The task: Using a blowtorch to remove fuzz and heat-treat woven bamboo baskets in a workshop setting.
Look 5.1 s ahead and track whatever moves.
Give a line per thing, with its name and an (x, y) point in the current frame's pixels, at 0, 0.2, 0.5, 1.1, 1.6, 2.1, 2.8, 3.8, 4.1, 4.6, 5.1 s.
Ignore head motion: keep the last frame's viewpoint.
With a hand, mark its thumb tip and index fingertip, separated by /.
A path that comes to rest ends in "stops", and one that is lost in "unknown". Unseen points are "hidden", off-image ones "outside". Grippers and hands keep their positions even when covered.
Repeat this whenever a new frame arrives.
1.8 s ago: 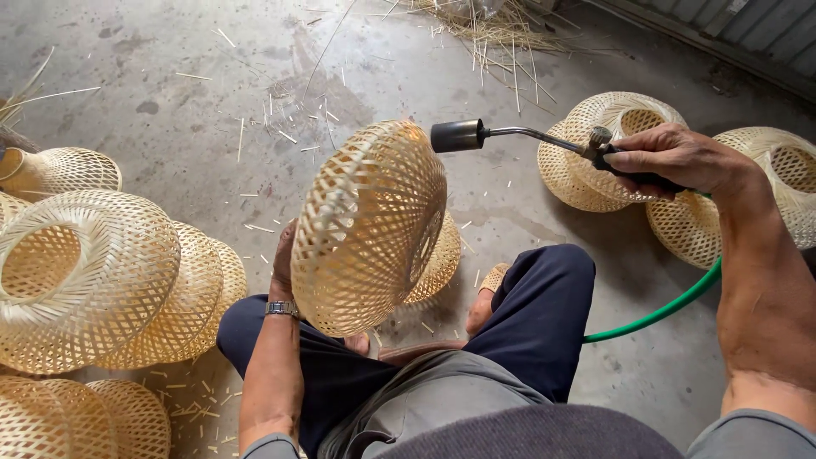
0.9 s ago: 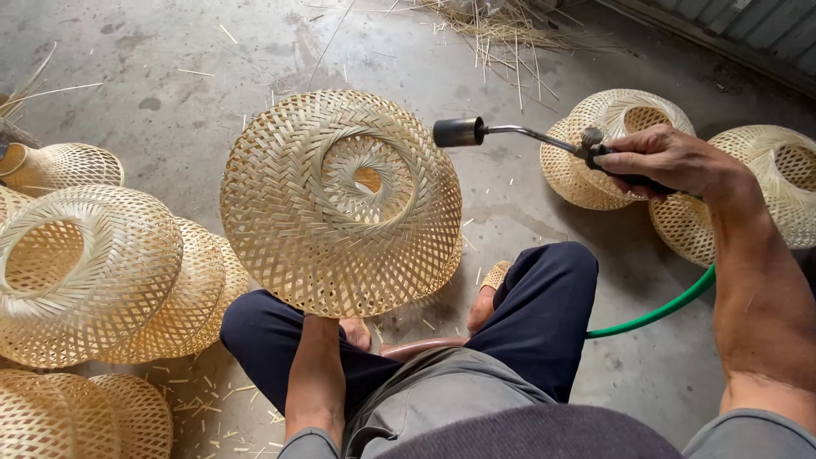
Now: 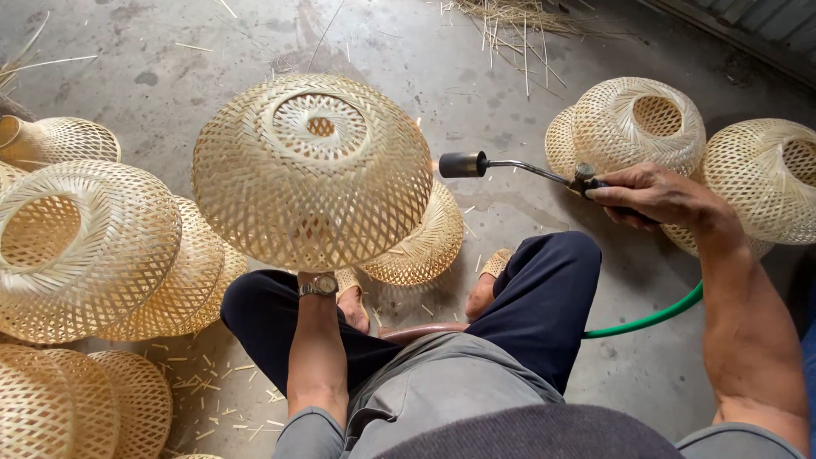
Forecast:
gas blowtorch with green hose: (571, 184) (564, 193) (538, 153) (539, 160) (520, 137) (532, 163) (525, 169) (501, 138) (498, 133) (512, 113) (521, 115)
woven bamboo basket: (312, 172) (307, 171) (315, 188) (315, 184) (317, 186) (299, 166) (296, 146) (311, 157) (323, 165) (339, 181) (345, 179)
left hand: (258, 227)/(282, 214) (255, 225)/(280, 212) (252, 225)/(279, 212) (239, 240)/(268, 226) (224, 243)/(255, 228) (246, 197)/(272, 182) (252, 197)/(271, 191) (252, 194)/(274, 180) (254, 194)/(273, 182) (264, 198)/(284, 189) (274, 185)/(297, 188)
right hand: (594, 192)/(593, 207) (581, 200)/(575, 208) (560, 165)/(571, 187) (560, 172)/(574, 195) (541, 154)/(542, 159) (558, 176)/(567, 190) (552, 182)/(543, 177) (522, 155)/(520, 143) (522, 145)/(530, 162) (533, 126)/(535, 137) (548, 131)/(560, 152)

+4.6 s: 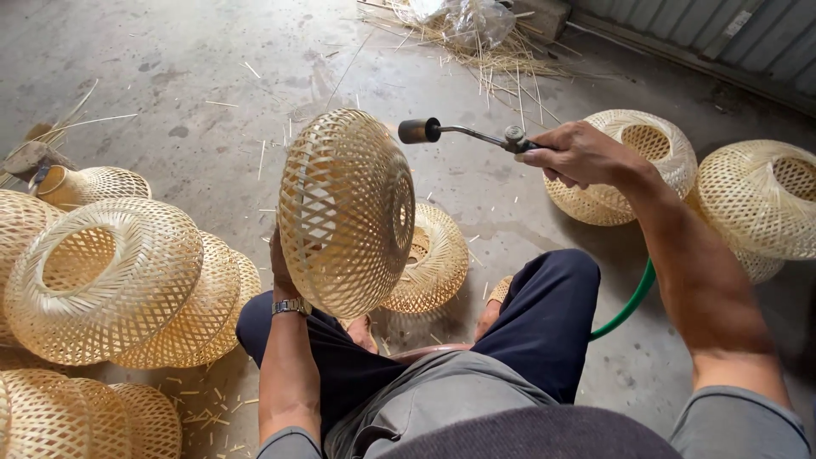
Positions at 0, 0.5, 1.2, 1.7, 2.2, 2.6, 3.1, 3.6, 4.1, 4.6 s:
gas blowtorch with green hose: (505, 144) (513, 145) (502, 155) (485, 176) (475, 207) (475, 202) (483, 217) (479, 208) (511, 223) (537, 199)
woven bamboo basket: (347, 212) (352, 209) (351, 201) (347, 200) (340, 199) (329, 197) (308, 194) (306, 195) (279, 172) (287, 178)
left hand: (277, 228)/(296, 219) (287, 215)/(308, 219) (287, 210)/(309, 208) (285, 215)/(302, 203) (281, 218)/(298, 200) (273, 221)/(288, 199) (261, 232)/(280, 203) (274, 242)/(288, 224) (268, 225)/(289, 206) (257, 211)/(284, 194)
right hand: (525, 155)/(528, 164) (537, 158)/(551, 177) (530, 169)/(524, 176) (508, 196)/(501, 192) (499, 216)/(490, 203) (500, 224)/(493, 214) (508, 235)/(495, 218) (501, 219)/(493, 211) (530, 232)/(530, 244) (555, 207)/(566, 228)

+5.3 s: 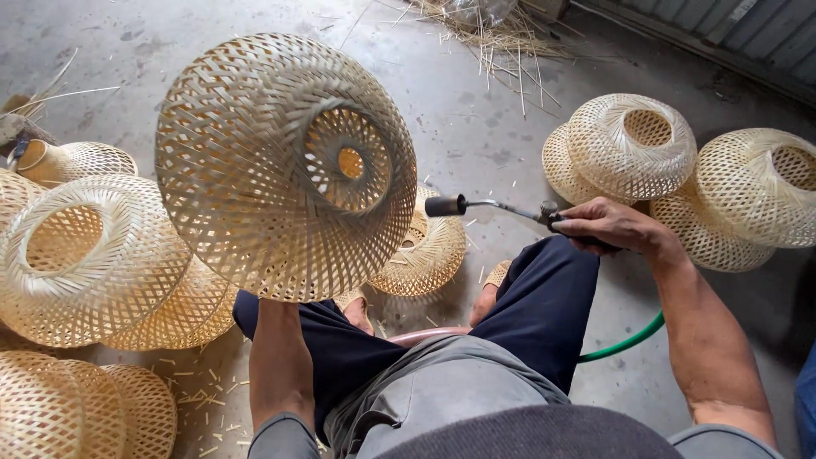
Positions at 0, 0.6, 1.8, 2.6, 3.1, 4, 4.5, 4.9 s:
gas blowtorch with green hose: (539, 218) (546, 133) (528, 222) (513, 171) (508, 164) (510, 200) (525, 209) (530, 201)
woven bamboo basket: (287, 167) (345, 202) (320, 187) (328, 190) (342, 202) (272, 173) (45, 229) outside
left hand: (248, 212)/(279, 202) (277, 198)/(302, 194) (258, 206)/(278, 182) (275, 227)/(295, 220) (282, 228)/(297, 235) (245, 192)/(221, 176) (117, 216)/(44, 180) outside
right hand: (558, 224)/(571, 244) (569, 143)/(578, 166) (548, 230)/(545, 229) (535, 183)/(527, 181) (534, 180)/(532, 185) (530, 216)/(525, 219) (538, 221)/(535, 215) (547, 216)/(544, 205)

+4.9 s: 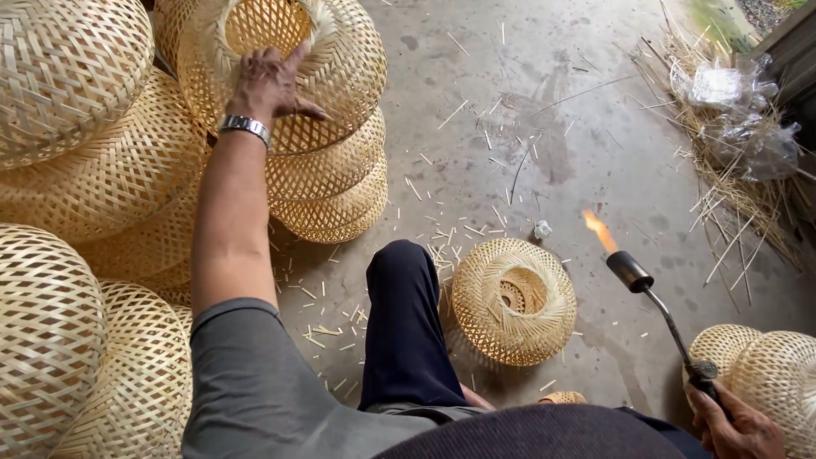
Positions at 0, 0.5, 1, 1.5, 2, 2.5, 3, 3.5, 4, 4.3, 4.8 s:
gas blowtorch with green hose: (691, 367) (693, 363) (690, 289) (591, 238) (602, 224) (603, 174) (682, 225) (713, 305) (701, 310) (696, 315) (688, 336)
woven bamboo basket: (282, 61) (274, 73) (285, 84) (366, 56) (388, 68) (429, 95) (384, 74) (264, 56) (270, 60) (261, 75) (261, 75)
left hand: (305, 53)/(282, 59) (296, 128)/(284, 52) (306, 162)/(291, 65) (364, 185)/(387, 82) (382, 197)/(411, 99) (410, 213)/(455, 132) (392, 176)/(402, 78) (312, 111)/(268, 42) (316, 123)/(273, 32) (339, 119)/(282, 49) (486, 297)/(487, 259)
right hand: (698, 395)/(700, 382) (694, 386)/(697, 377) (689, 324)/(698, 304) (592, 271)/(604, 241) (598, 257)/(609, 230) (597, 211)/(613, 189) (667, 261)/(686, 236) (701, 332)/(713, 319) (692, 336)/(702, 327) (685, 344)/(700, 332) (678, 359)/(687, 354)

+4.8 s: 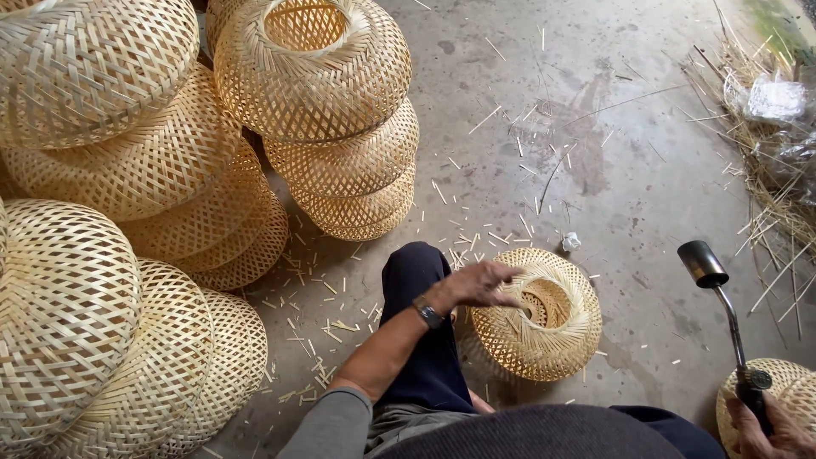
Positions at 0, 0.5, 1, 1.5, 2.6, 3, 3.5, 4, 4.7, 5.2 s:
gas blowtorch with green hose: (745, 375) (808, 414) (767, 360) (716, 338) (713, 326) (595, 275) (558, 272) (577, 280) (569, 282) (553, 274)
woven bamboo basket: outside outside outside outside outside outside outside (631, 289) (543, 285) (543, 285)
woven bamboo basket: (774, 408) (774, 408) (774, 408) (774, 408) (774, 408) (774, 408) (774, 408) (774, 408) (774, 408) (807, 458)
woven bamboo basket: (534, 314) (534, 314) (549, 313) (523, 312) (566, 297) (566, 297) (566, 297) (566, 297) hidden hidden
left hand: (520, 307)/(525, 269) (490, 366)/(504, 339) (503, 364)/(517, 338) (498, 332)/(526, 318) (715, 362)/(717, 349) (600, 306)/(597, 297) (559, 305)/(561, 296) (586, 314)/(588, 304) (569, 319)/(574, 306) (545, 316)/(554, 302)
right hand: (731, 399)/(743, 395) (792, 387)/(805, 389) (742, 372)/(770, 369) (705, 357)/(732, 353) (728, 361)/(713, 357) outside outside (628, 335)/(640, 315) (669, 396)/(698, 391) (728, 450)/outside

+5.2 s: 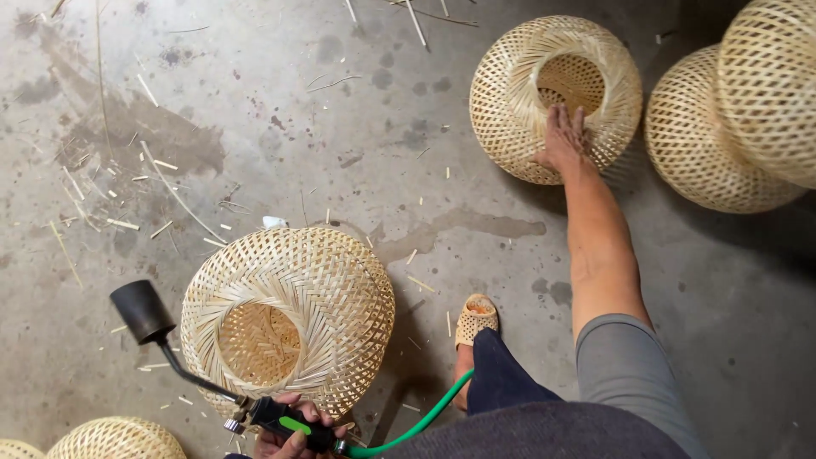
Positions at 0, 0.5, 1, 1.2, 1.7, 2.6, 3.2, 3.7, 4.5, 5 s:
gas blowtorch with green hose: (246, 404) (266, 387) outside outside outside (325, 440) (462, 435) outside (419, 413) (354, 399)
woven bamboo basket: (556, 99) (531, 144) (539, 209) (410, 267) (210, 372) (240, 328) stops
left hand: (300, 435)/(292, 396) (321, 415)/(311, 373) outside/(310, 443) outside outside outside/(389, 440) outside outside/(375, 431) (317, 444)/(309, 417) (311, 448)/(308, 428)
right hand: (531, 162)/(557, 105) (514, 213)/(524, 187) (525, 264)/(527, 227) (437, 353)/(420, 321) (279, 445)/(238, 422) outside/(366, 444) (540, 451)/(541, 414) outside/(500, 458) outside/(473, 416) (391, 440)/(423, 399)

